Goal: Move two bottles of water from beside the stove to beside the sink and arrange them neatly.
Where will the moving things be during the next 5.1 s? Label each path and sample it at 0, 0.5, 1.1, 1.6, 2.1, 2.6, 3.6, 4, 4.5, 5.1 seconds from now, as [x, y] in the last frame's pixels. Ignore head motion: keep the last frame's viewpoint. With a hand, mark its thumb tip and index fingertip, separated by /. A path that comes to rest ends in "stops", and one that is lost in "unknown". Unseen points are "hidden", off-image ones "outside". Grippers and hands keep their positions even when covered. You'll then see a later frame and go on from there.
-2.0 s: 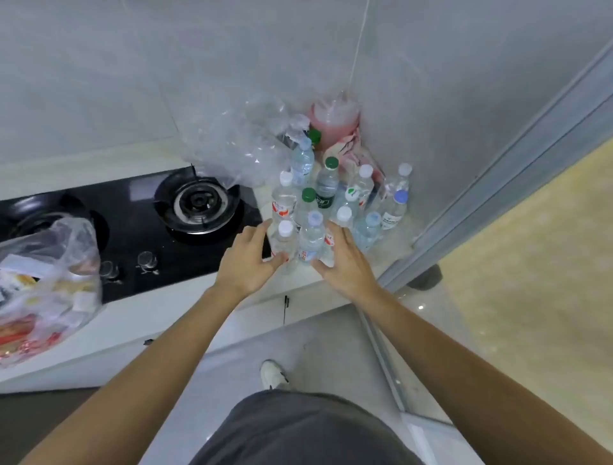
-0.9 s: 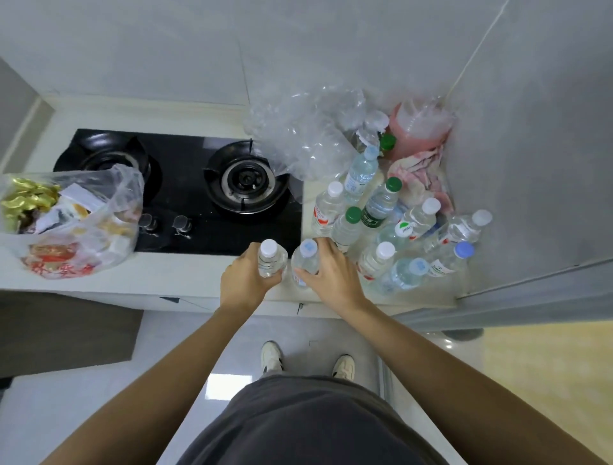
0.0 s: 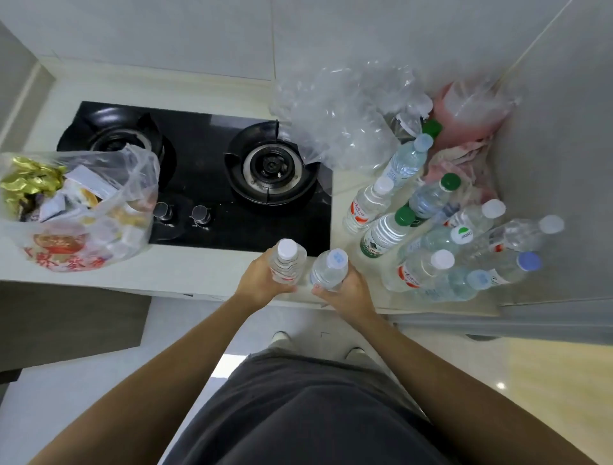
red-label water bottle with white cap: [286, 264] [270, 250] [96, 316] hidden hidden hidden hidden hidden hidden hidden
blue-label water bottle with blue cap: [329, 269] [338, 248] [219, 210] outside hidden hidden hidden hidden hidden hidden
left hand: [298, 292]/[289, 259] [294, 285]/[284, 265] [192, 345]/[138, 312] outside unknown
right hand: [311, 290]/[326, 265] [318, 283]/[328, 258] [222, 292]/[218, 223] outside unknown

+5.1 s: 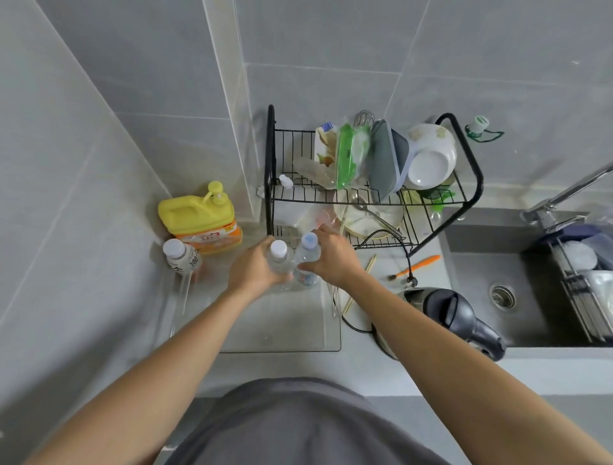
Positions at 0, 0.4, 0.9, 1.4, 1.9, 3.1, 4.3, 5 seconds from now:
red-label water bottle with white cap: [280, 261] [286, 257] [290, 258] [291, 258] [292, 259] hidden hidden hidden
left hand: [296, 278]/[280, 257] [296, 262]/[288, 237] [299, 252]/[295, 238] [297, 257]/[294, 243] [284, 249]/[272, 229] outside unknown
right hand: [297, 269]/[308, 244] [309, 251]/[313, 232] [314, 246]/[319, 227] [314, 252]/[317, 232] [316, 250]/[325, 227] unknown

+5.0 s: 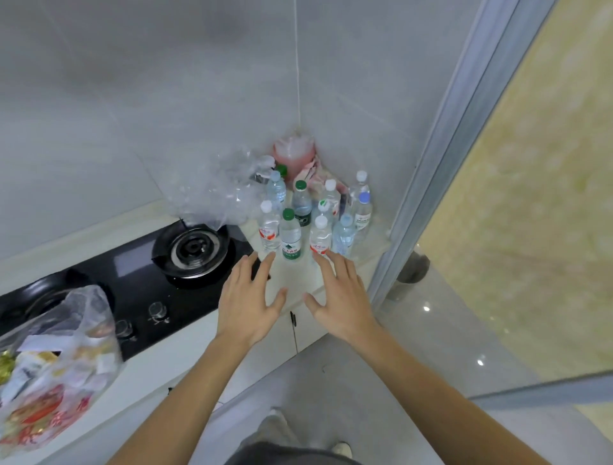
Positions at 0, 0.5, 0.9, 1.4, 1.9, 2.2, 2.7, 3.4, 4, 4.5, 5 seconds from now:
red-label water bottle with white cap: [269, 227] [269, 227] [271, 226] [258, 234] [237, 295] [230, 301] [231, 311] [153, 326] outside hidden hidden
green-and-white-label water bottle with green cap: [290, 235] [290, 235] [287, 235] [280, 239] [275, 279] [269, 283] [276, 291] [222, 263] outside hidden hidden
left hand: [284, 289]/[270, 254] [267, 226]/[259, 201] [273, 215]/[271, 199] [261, 215]/[251, 212] [238, 275]/[228, 273] [229, 283]/[220, 278] [248, 307]/[226, 299] [177, 310]/[156, 311] outside unknown
right hand: [303, 294]/[317, 253] [276, 235]/[285, 207] [283, 224]/[285, 209] [280, 225]/[282, 217] [272, 264]/[271, 258] [265, 268]/[263, 262] [271, 303]/[270, 280] [218, 277]/[210, 254] outside unknown

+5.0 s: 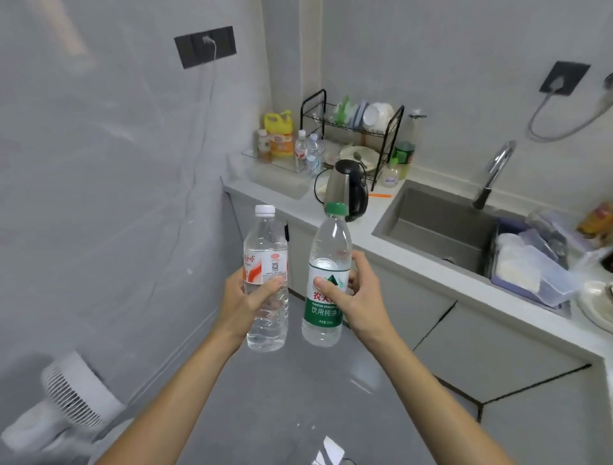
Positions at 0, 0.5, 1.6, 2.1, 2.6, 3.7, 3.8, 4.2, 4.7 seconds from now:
red-label water bottle with white cap: [265, 278] [210, 181] [264, 116] [274, 142] [273, 147] [270, 137] [270, 136] [276, 133] [277, 134]
green-and-white-label water bottle with green cap: [328, 276] [253, 180] [289, 120] [286, 146] [287, 156] [279, 135] [279, 134] [285, 136] [285, 136]
left hand: [282, 281]/[279, 275] [220, 176]/[220, 178] [270, 115]/[267, 117] [276, 149]/[274, 145] [277, 153]/[277, 143] [273, 132]/[276, 131] [274, 132]/[277, 129] [279, 131]/[277, 127] [280, 131]/[278, 127]
right hand: [315, 283]/[332, 259] [246, 184]/[256, 171] [282, 125]/[291, 114] [276, 152]/[291, 138] [277, 160]/[290, 152] [281, 129]/[288, 126] [282, 129]/[288, 125] [289, 130]/[292, 127] [290, 129]/[293, 126]

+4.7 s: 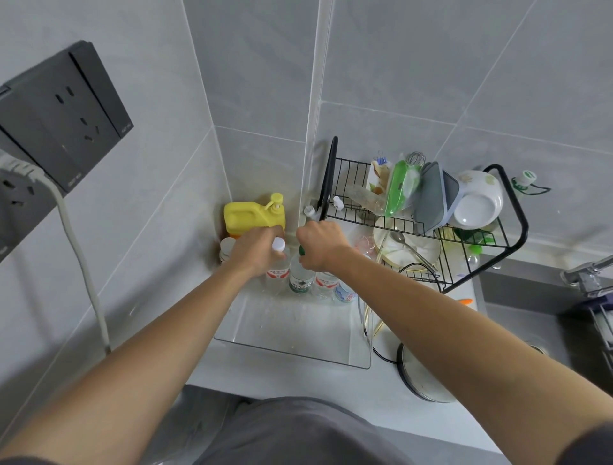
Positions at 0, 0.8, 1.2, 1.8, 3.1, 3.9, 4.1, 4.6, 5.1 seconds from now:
left hand: [281, 254]/[274, 250] [274, 253]/[277, 247] [275, 253]/[277, 248] [295, 260]/[280, 231] unknown
right hand: [306, 252]/[306, 241] [303, 252]/[305, 242] [299, 253]/[305, 242] [324, 256]/[330, 242] unknown

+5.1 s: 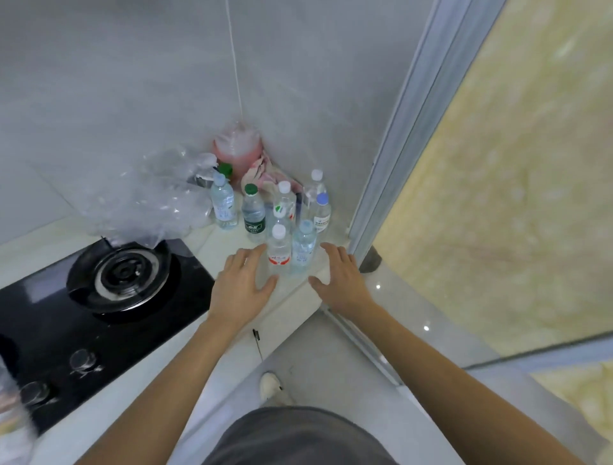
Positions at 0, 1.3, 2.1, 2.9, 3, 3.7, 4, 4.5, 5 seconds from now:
red-label water bottle with white cap: [279, 249] [210, 298] [201, 309] outside hidden hidden hidden hidden hidden
pale blue Bonjour Foret water bottle: [304, 244] [242, 280] [232, 274] outside outside hidden hidden hidden hidden
left hand: [274, 277]/[264, 248] [232, 298]/[211, 287] [222, 316]/[203, 303] outside unknown
right hand: [310, 278]/[323, 246] [248, 290]/[237, 269] [239, 298]/[227, 275] outside outside unknown

